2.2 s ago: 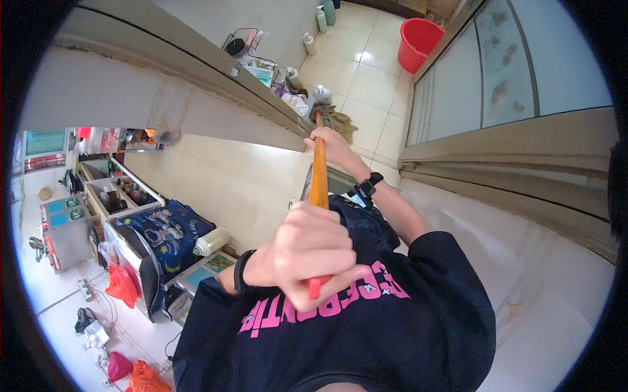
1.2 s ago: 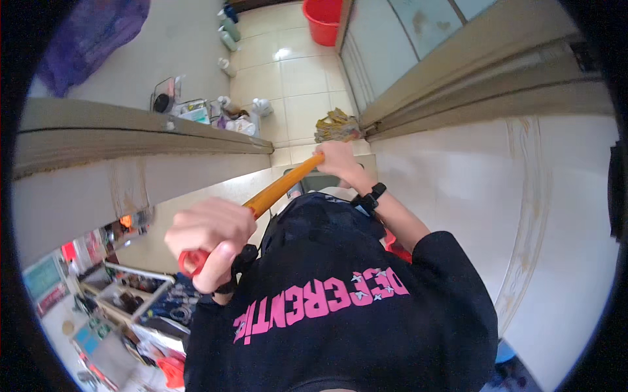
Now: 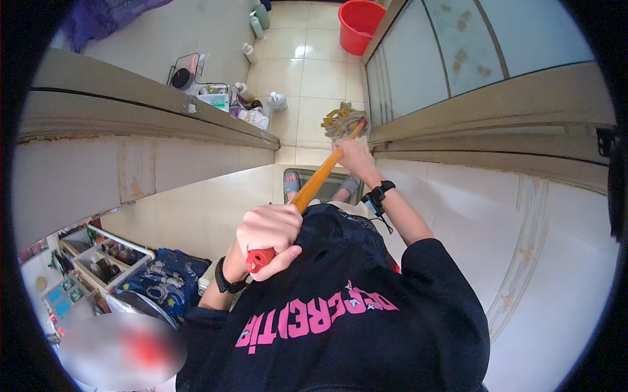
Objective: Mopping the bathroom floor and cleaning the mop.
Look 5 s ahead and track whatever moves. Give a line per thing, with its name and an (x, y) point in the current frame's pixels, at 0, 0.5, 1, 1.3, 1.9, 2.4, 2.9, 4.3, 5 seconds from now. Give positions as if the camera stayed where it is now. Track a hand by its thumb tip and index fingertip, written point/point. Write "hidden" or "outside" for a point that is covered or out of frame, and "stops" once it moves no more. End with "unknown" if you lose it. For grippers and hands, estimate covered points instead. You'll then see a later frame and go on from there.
string mop with orange wooden handle: (324, 171) (343, 167) (329, 153) (319, 159) (322, 266) (320, 265) (331, 177) (299, 261) (278, 238)
left hand: (298, 246)/(273, 254) (337, 247)/(320, 250) (326, 213)/(315, 214) (313, 201)/(301, 204) (307, 312)/(304, 311) (306, 332)/(306, 325) (307, 244)/(310, 243) (247, 327)/(252, 320) (198, 279)/(205, 280)
right hand: (335, 149)/(340, 151) (346, 139)/(346, 138) (342, 178)/(348, 159) (334, 200)/(339, 179) (318, 301)/(316, 285) (301, 282)/(303, 277) (308, 211)/(311, 210) (263, 256)/(269, 253) (247, 244)/(245, 240)

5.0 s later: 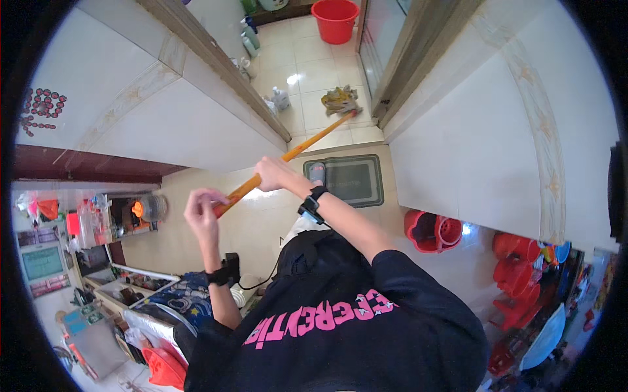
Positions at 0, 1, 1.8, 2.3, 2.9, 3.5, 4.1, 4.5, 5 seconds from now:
string mop with orange wooden handle: (292, 154) (299, 75) (309, 47) (299, 49) (291, 43) (257, 67) (265, 75) (268, 49) outside
left hand: (206, 194)/(214, 194) (247, 65)/(251, 61) (372, 37)/(367, 49) (360, 20)/(355, 26) (353, 21)/(350, 30) (271, 95)/(271, 75) (276, 116)/(278, 111) (270, 80)/(275, 75) outside
right hand: (264, 183)/(261, 181) (307, 99)/(309, 98) (291, 64)/(294, 63) (288, 67)/(287, 66) (299, 55)/(299, 55) (268, 87)/(270, 84) (276, 90)/(272, 88) (273, 66)/(271, 62) (267, 20)/(265, 18)

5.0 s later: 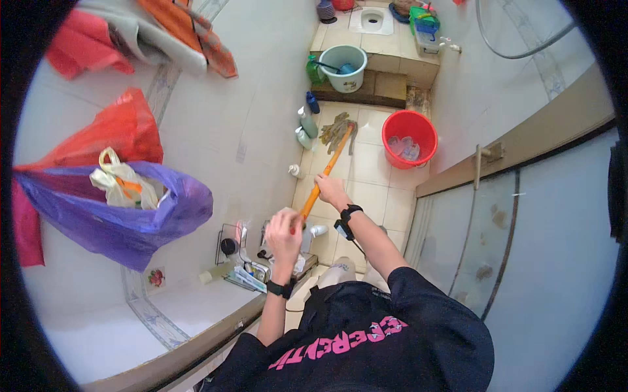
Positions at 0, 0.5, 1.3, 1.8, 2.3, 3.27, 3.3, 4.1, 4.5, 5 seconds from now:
string mop with orange wooden handle: (324, 174) (290, 127) (291, 104) (320, 96) (365, 66) (379, 48) (378, 48) (367, 48) (325, 72) (318, 91)
left hand: (298, 221)/(295, 218) (237, 117)/(238, 117) (213, 90)/(217, 98) (230, 81)/(231, 90) (312, 31)/(312, 40) outside/(330, 1) outside/(329, 2) outside/(307, 10) (258, 30)/(268, 41) (226, 43)/(238, 53)
right hand: (319, 190)/(318, 185) (294, 137)/(296, 133) (288, 125)/(291, 125) (302, 116)/(303, 117) (356, 84)/(354, 85) (363, 60)/(363, 62) (363, 60)/(362, 61) (352, 66)/(354, 67) (320, 94)/(318, 96) (308, 112)/(308, 112)

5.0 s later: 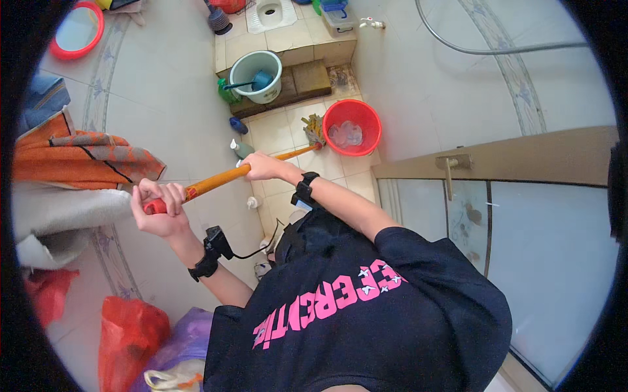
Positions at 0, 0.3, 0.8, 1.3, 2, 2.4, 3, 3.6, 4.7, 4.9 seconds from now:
string mop with orange wooden handle: (250, 168) (269, 196) (298, 221) (311, 213) (243, 177) (228, 153) (249, 149) (290, 91) (221, 17) (225, 21)
left hand: (135, 189)/(155, 199) (152, 235)/(176, 242) (193, 252)/(215, 256) (227, 242)/(250, 258) (188, 236)/(199, 254) (170, 191)/(180, 204) (170, 215)/(172, 216) (213, 95)/(219, 96) (171, 27)/(167, 44) (172, 30)/(169, 46)
right hand: (247, 178)/(246, 175) (263, 200)/(260, 197) (292, 224)/(294, 219) (308, 215)/(312, 211) (253, 186)/(255, 182) (236, 172)/(235, 169) (243, 176)/(243, 173) (283, 106)/(283, 104) (289, 63)/(292, 67) (355, 48)/(357, 52)

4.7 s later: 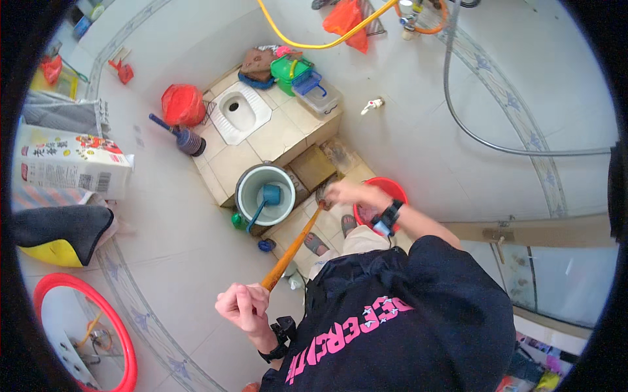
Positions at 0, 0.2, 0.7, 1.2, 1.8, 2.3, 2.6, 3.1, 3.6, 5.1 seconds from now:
string mop with orange wooden handle: (297, 242) (294, 236) (299, 218) (308, 211) (312, 217) (318, 219) (319, 218) (321, 216) (325, 216) (378, 216)
left hand: (237, 285)/(251, 307) (233, 281)/(250, 302) (201, 285)/(224, 285) (202, 283)/(226, 284) (211, 295)/(235, 295) (221, 300)/(245, 296) (223, 298)/(247, 295) (225, 294)/(250, 293) (239, 289)/(263, 298) (433, 269)/(413, 273)
right hand: (330, 201)/(330, 201) (372, 145)/(374, 147) (362, 110)/(368, 113) (364, 115)/(367, 110) (363, 115)/(366, 111) (364, 113)/(368, 110) (363, 113)/(366, 107) (365, 112)/(369, 108) (358, 109)/(367, 110) (373, 220)/(375, 219)

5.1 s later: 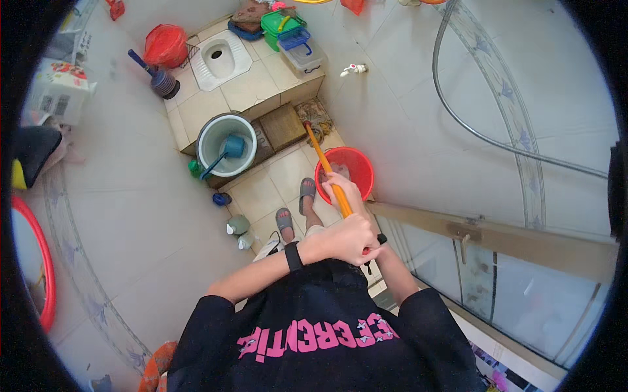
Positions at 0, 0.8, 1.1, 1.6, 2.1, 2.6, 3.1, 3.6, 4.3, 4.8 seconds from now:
string mop with orange wooden handle: (331, 176) (329, 174) (326, 198) (340, 205) (337, 179) (305, 150) (319, 201) (327, 181) (363, 202) (347, 187)
left hand: (383, 249)/(359, 248) (382, 251)/(365, 248) (360, 275)/(342, 273) (363, 273)/(346, 276) (358, 254)/(346, 252) (308, 194)/(300, 196) (310, 259)/(301, 267) (335, 237)/(327, 242) (374, 263)/(394, 248) (295, 213)/(299, 197)
right hand: (327, 183)/(330, 182) (325, 185)/(330, 183) (324, 203)/(326, 199) (329, 213)/(330, 211) (331, 193)/(332, 185) (292, 158)/(297, 156) (298, 212)/(302, 211) (315, 191)/(322, 193) (384, 254)/(366, 256) (364, 243)/(353, 241)

